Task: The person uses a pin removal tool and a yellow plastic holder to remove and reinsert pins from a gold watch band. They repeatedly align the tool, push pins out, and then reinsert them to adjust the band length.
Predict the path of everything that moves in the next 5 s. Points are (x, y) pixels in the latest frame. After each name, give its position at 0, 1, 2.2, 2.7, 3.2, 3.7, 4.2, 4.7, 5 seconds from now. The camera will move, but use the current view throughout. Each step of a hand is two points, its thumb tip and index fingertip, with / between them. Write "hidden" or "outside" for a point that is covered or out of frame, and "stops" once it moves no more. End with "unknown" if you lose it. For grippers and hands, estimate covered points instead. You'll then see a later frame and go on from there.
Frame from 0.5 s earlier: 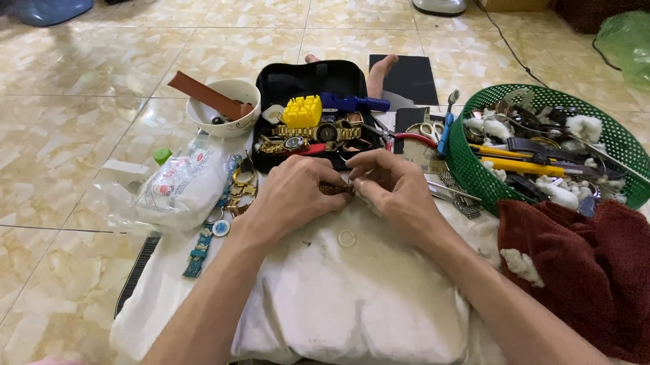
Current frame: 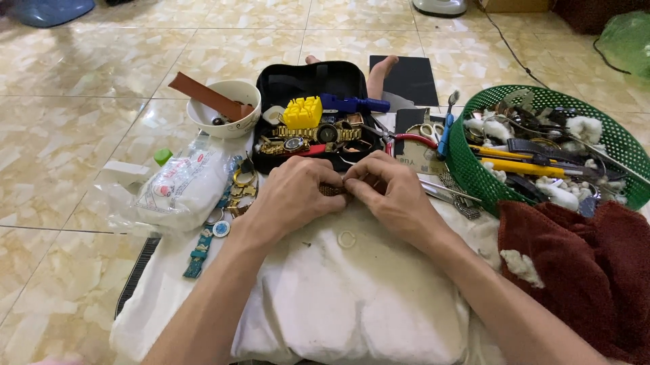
small metal watchmaker's hammer: (427, 182) (405, 178) (400, 169) (402, 175) (401, 176) (403, 167) (402, 177) (401, 170) (408, 167)
right hand: (351, 184)/(344, 181) (393, 179)/(394, 173) (396, 169)/(380, 160) (395, 180)/(378, 177) (388, 178)/(375, 172) (398, 165)/(382, 158) (391, 179)/(371, 172) (397, 170)/(379, 159) (402, 167)/(390, 158)

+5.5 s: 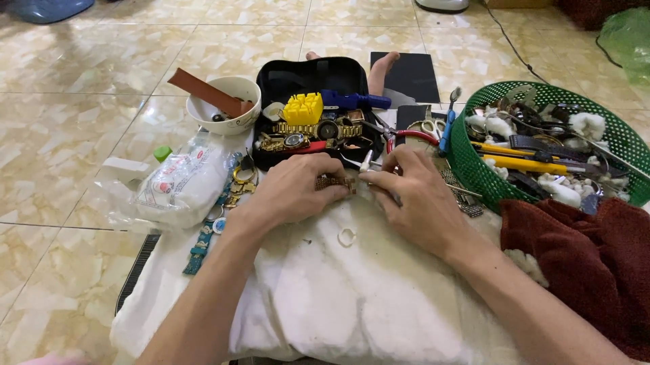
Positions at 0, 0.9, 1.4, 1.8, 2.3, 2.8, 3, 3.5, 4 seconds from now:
gold watch with metal link band: (334, 182) (335, 183) (300, 176) (288, 181) (335, 184) (351, 160) (349, 168) (348, 176) (350, 174)
left hand: (345, 191)/(346, 189) (348, 195)/(351, 189) (325, 124)/(323, 122) (274, 112)/(285, 117) (305, 128)/(315, 129) (304, 119)/(303, 121) (302, 128)/(300, 127) (307, 136)/(311, 133) (309, 126)/(313, 122)
right hand: (372, 190)/(363, 182) (372, 185)/(365, 169) (363, 198)/(351, 186) (342, 226)/(332, 222) (369, 207)/(362, 197) (374, 190)/(366, 179) (372, 195)/(365, 179) (370, 191)/(359, 178) (373, 193)/(365, 180)

